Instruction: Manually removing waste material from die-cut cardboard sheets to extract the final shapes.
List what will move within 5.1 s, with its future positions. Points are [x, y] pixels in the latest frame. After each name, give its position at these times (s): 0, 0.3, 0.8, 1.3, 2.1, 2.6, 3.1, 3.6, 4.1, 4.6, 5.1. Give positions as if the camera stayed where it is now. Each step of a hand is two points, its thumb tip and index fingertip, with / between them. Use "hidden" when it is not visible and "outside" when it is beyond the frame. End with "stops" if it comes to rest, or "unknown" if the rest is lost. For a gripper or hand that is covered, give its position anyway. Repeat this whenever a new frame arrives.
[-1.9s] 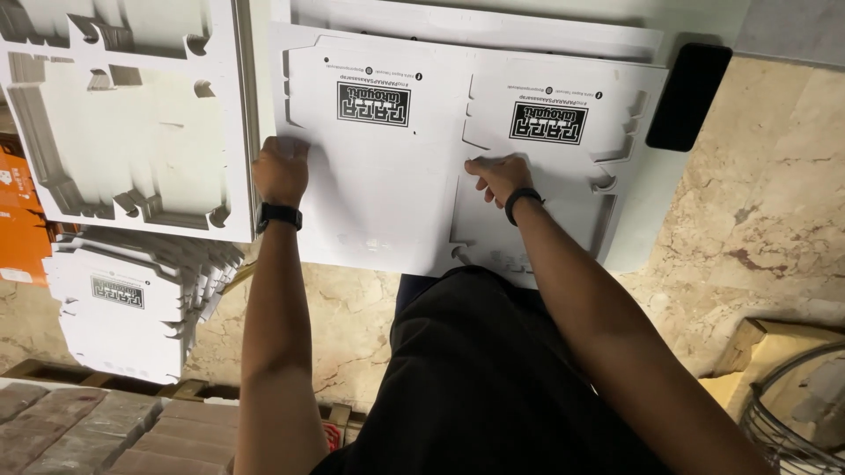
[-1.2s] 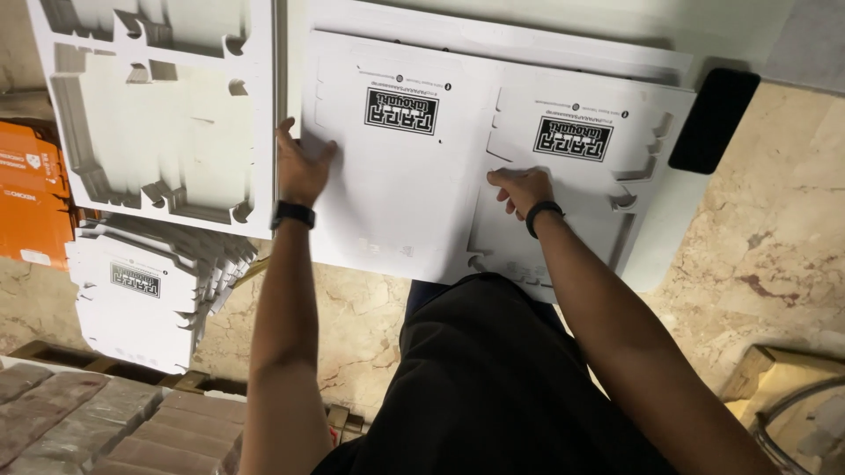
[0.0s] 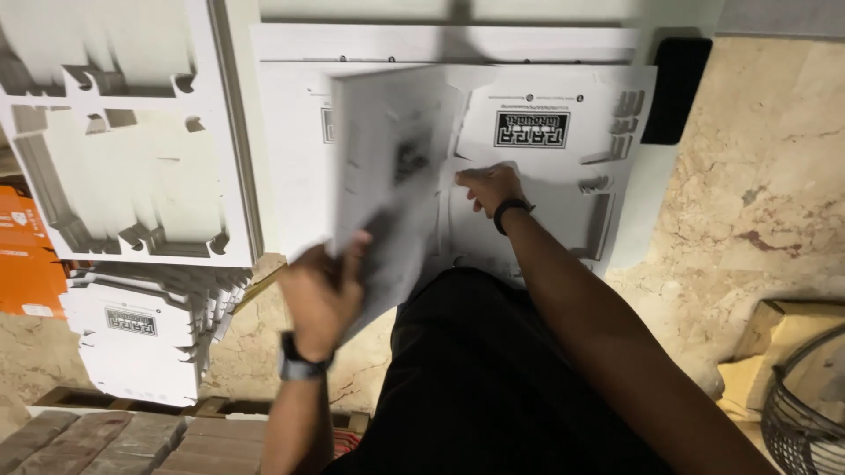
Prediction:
stack of white die-cut cardboard sheets with two black logos: [452, 178] [442, 176] [444, 165] [442, 164] [448, 159] [444, 166] [447, 165] [445, 158] stops
left hand: [358, 226]/[340, 269] [286, 165]/[254, 164] [451, 87]/[447, 46] [451, 88]/[445, 56] [453, 113]/[441, 93] [437, 131]/[432, 142] [452, 144]/[441, 161] [445, 106]/[444, 94] [426, 136]/[417, 130] [425, 120]/[428, 120] [428, 139]/[426, 145]
right hand: [453, 175]/[464, 193] [458, 176]/[461, 188] [470, 146]/[467, 176] [472, 144]/[466, 183] [471, 141]/[468, 177] [471, 138]/[473, 167] [470, 141]/[469, 179] [458, 165]/[470, 185] [465, 180]/[470, 189] [473, 131]/[467, 167] [471, 134]/[474, 172]

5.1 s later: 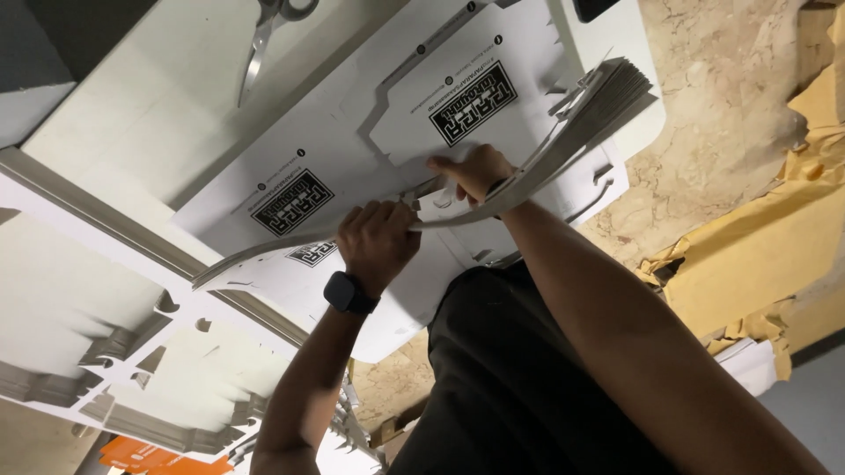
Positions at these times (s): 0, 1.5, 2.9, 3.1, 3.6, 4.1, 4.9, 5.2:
stack of white die-cut cardboard sheets with two black logos: [425, 211] [438, 198] [422, 208] [421, 201] [417, 213] [409, 235] [417, 243] [413, 223]
left hand: [401, 215]/[404, 225] [382, 295]/[337, 323] [395, 317]/[402, 317] [397, 311]/[405, 313] [400, 313]/[405, 310] [400, 336]/[412, 341] [400, 341]/[410, 345] [398, 338]/[394, 338]
right hand: [429, 162]/[458, 193] [577, 165]/[579, 167] [414, 319]/[356, 299] [407, 304]/[356, 291] [409, 315]/[355, 294] [411, 317]/[357, 293] [406, 315]/[346, 305] [406, 318]/[347, 303]

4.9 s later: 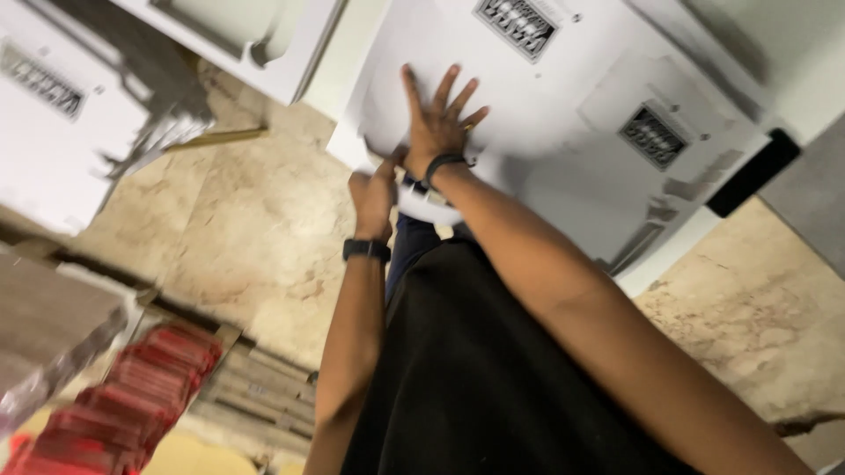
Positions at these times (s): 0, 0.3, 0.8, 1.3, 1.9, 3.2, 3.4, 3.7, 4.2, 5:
stack of white die-cut cardboard sheets with two black logos: [548, 112] [555, 104] [542, 103] [540, 99] [550, 96] [557, 110] [570, 109] [565, 114] [569, 110] [573, 93]
left hand: [406, 140]/[397, 156] [394, 140]/[364, 142] [384, 117]/[349, 122] [387, 134]/[354, 134] [358, 108]/[331, 107] [406, 61]/[384, 72] [388, 68]/[365, 64] [412, 28]/[383, 27] outside outside
right hand: [413, 143]/[415, 59] [405, 146]/[418, 61] [355, 114]/[383, 137] [362, 110]/[380, 131] [366, 109]/[381, 131] [405, 93]/[403, 103] [385, 80]/[393, 107] [459, 103]/[454, 124] [485, 15]/[470, 48] outside

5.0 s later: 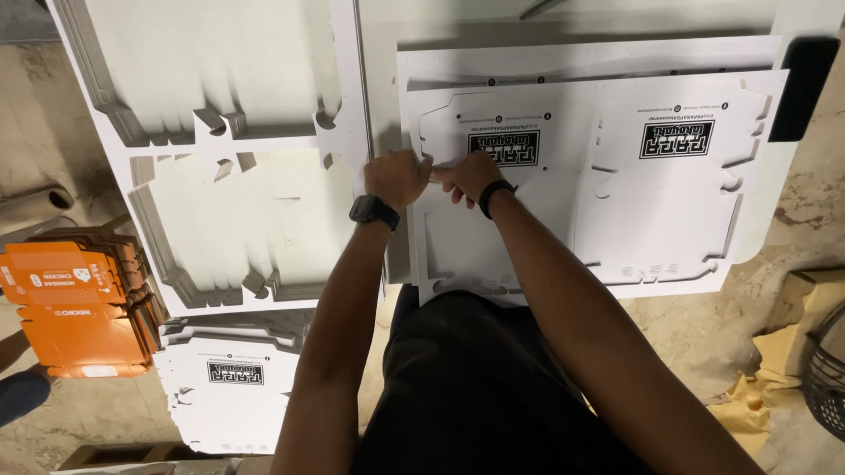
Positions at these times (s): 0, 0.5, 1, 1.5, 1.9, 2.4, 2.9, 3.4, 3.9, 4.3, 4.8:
left hand: [426, 160]/[414, 181] [434, 124]/[413, 139] [446, 146]/[430, 138] [424, 214]/[409, 188] [424, 210]/[411, 190] [436, 210]/[433, 207] [450, 218]/[426, 192] [447, 211]/[442, 203] [453, 218]/[438, 201] [424, 202]/[411, 192] [433, 209]/[427, 205]
right hand: [431, 178]/[444, 191] [449, 148]/[446, 177] [449, 142]/[451, 179] [445, 201]/[456, 228] [436, 202]/[457, 227] [440, 198]/[456, 225] [436, 202]/[458, 226] [442, 200]/[459, 223] [442, 200]/[460, 217] [431, 202]/[451, 226] [434, 202]/[454, 225]

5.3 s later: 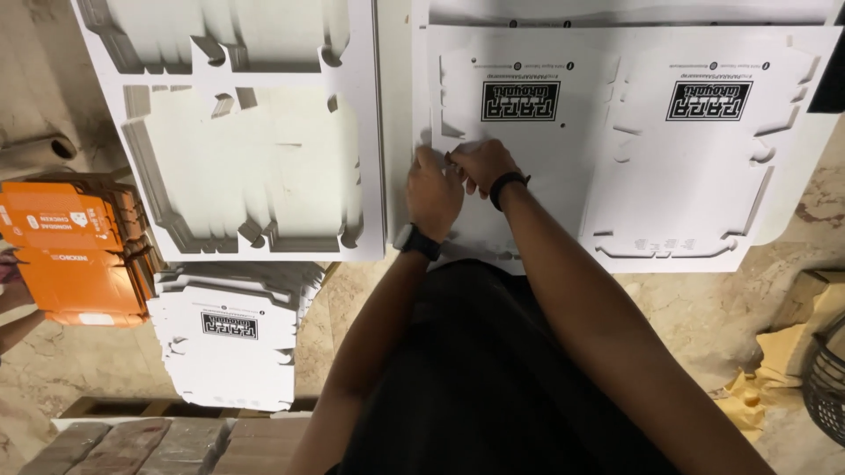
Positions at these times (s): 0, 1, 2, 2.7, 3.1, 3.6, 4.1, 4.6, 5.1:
stack of white die-cut cardboard sheets with two black logos: [601, 150] [603, 146] [607, 148] [608, 150] [603, 147] [611, 153] [611, 151] [613, 147] [619, 146]
left hand: [444, 164]/[435, 158] [438, 150]/[425, 142] [455, 160]/[443, 155] [434, 155]/[429, 149] [466, 165]/[455, 158] [464, 177]/[450, 144] [460, 126]/[427, 99] [462, 50]/[472, 15] [497, 69]/[485, 35]
right hand: [445, 152]/[456, 172] [440, 153]/[462, 179] [462, 154]/[465, 168] [444, 153]/[460, 178] [464, 156]/[473, 157] [458, 158]/[459, 173] [468, 167]/[471, 183] [465, 167]/[475, 181] [502, 34]/[496, 28]

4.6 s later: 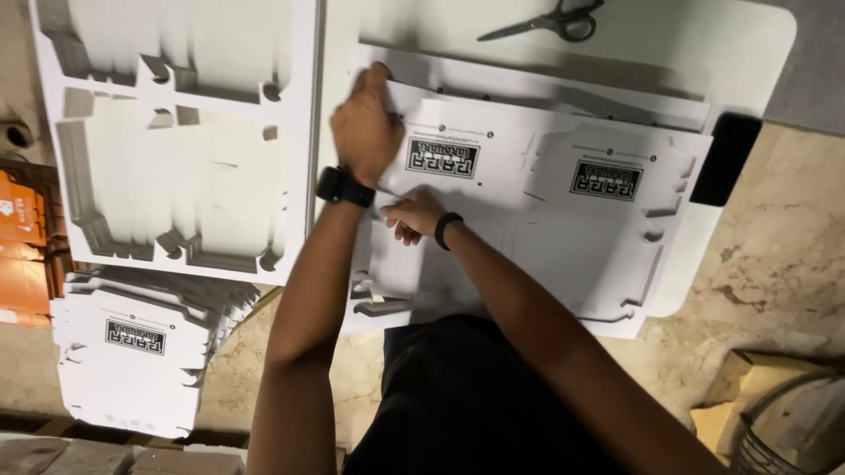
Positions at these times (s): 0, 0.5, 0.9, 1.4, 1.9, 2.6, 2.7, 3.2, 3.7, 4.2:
stack of white die-cut cardboard sheets with two black logos: [512, 211] [519, 211] [519, 216] [518, 202] [521, 208] [518, 223] [517, 228] [517, 229] [521, 209] [519, 217]
left hand: [379, 109]/[386, 82] [409, 129]/[396, 100] [458, 141]/[436, 114] [466, 132]/[434, 103] [488, 185]/[470, 145] [508, 212]/[492, 155] [506, 212]/[490, 157] [514, 213]/[490, 157] [505, 217]/[488, 155] [503, 215]/[488, 154]
right hand: [384, 211]/[394, 226] [425, 101]/[421, 95] [415, 112]/[430, 112] [466, 246]/[502, 238] [556, 158]/[573, 134] [523, 178]/[545, 170] [526, 198]/[545, 193] [522, 231]/[543, 244] [546, 190]/[553, 181] [558, 231]/[575, 215]

